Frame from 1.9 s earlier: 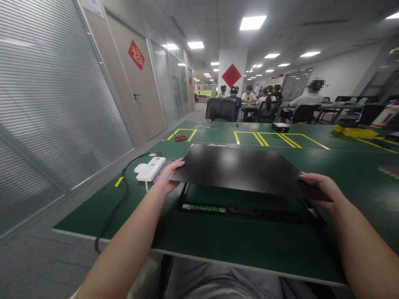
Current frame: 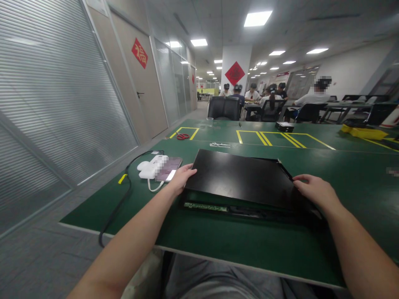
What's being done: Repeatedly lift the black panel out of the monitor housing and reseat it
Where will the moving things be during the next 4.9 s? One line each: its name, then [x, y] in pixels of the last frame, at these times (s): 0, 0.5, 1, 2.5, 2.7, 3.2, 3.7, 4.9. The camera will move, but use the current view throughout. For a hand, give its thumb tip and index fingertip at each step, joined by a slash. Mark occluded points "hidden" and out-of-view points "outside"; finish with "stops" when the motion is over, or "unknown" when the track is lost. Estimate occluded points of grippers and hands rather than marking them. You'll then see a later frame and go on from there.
black monitor housing frame: [246, 213] [246, 213] [246, 213] [246, 213] [246, 213] [247, 212] [252, 207] [251, 208]
left hand: [199, 171]/[200, 166] [199, 171]/[198, 167] [197, 177]/[197, 175] [195, 178]/[193, 173] [190, 177]/[190, 177] [188, 177]/[195, 175] [200, 171]/[199, 164] [202, 168]/[196, 163]

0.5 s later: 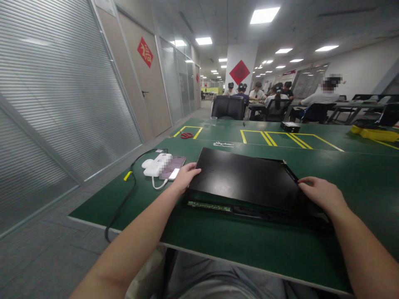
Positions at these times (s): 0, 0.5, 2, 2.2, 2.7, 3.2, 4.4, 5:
black monitor housing frame: [249, 213] [249, 213] [249, 213] [249, 213] [251, 213] [256, 208] [255, 209] [252, 210]
left hand: [203, 170]/[202, 166] [201, 176]/[201, 174] [199, 177]/[196, 172] [193, 176]/[194, 175] [192, 176]/[198, 174] [203, 170]/[202, 163] [206, 167]/[199, 162] [204, 165]/[203, 167]

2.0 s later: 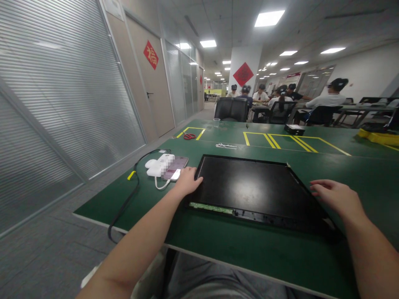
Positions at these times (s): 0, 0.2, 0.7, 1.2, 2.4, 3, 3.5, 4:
flat black panel: [249, 185] [249, 185] [250, 184] [255, 182] [254, 183] [253, 181] [249, 181] [252, 175]
black monitor housing frame: [252, 216] [252, 216] [253, 216] [259, 212] [258, 212] [255, 213] stops
left hand: [201, 178]/[199, 173] [196, 177]/[196, 176] [194, 177]/[200, 175] [206, 171]/[205, 164] [209, 169]/[202, 163] [207, 166]/[205, 168] [211, 174]/[204, 170] [210, 170]/[205, 162]

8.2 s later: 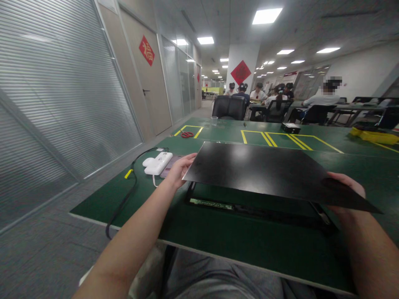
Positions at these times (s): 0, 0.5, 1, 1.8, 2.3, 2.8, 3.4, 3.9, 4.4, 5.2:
flat black panel: [259, 170] [237, 169] [241, 173] [247, 179] [247, 180] [247, 182] [248, 183] [248, 182] [247, 184] [247, 180]
left hand: [194, 164]/[197, 155] [184, 156]/[182, 147] [192, 161]/[189, 150] [203, 170]/[200, 161] [201, 172]/[197, 163] [201, 176]/[201, 166] [201, 178]/[207, 172] [201, 177]/[206, 172] [196, 175]/[195, 172] [195, 173]/[200, 172]
right hand: [323, 178]/[321, 172] [297, 182]/[294, 175] [303, 177]/[302, 174] unknown

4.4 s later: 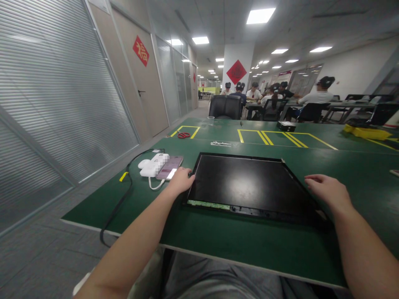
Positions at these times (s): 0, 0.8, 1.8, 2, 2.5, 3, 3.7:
flat black panel: [244, 183] [244, 179] [247, 178] [247, 176] [248, 177] [248, 178] [246, 173]
left hand: [193, 176]/[192, 173] [192, 174]/[197, 173] [197, 168]/[194, 163] [198, 166]/[194, 161] [202, 165]/[201, 164] [205, 170]/[204, 166] [206, 172]/[206, 159]

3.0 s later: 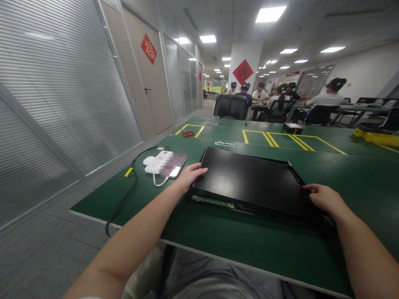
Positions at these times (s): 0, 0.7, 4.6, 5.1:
left hand: [209, 169]/[208, 165] [210, 171]/[210, 158] [205, 182]/[206, 174] [205, 181]/[207, 174]

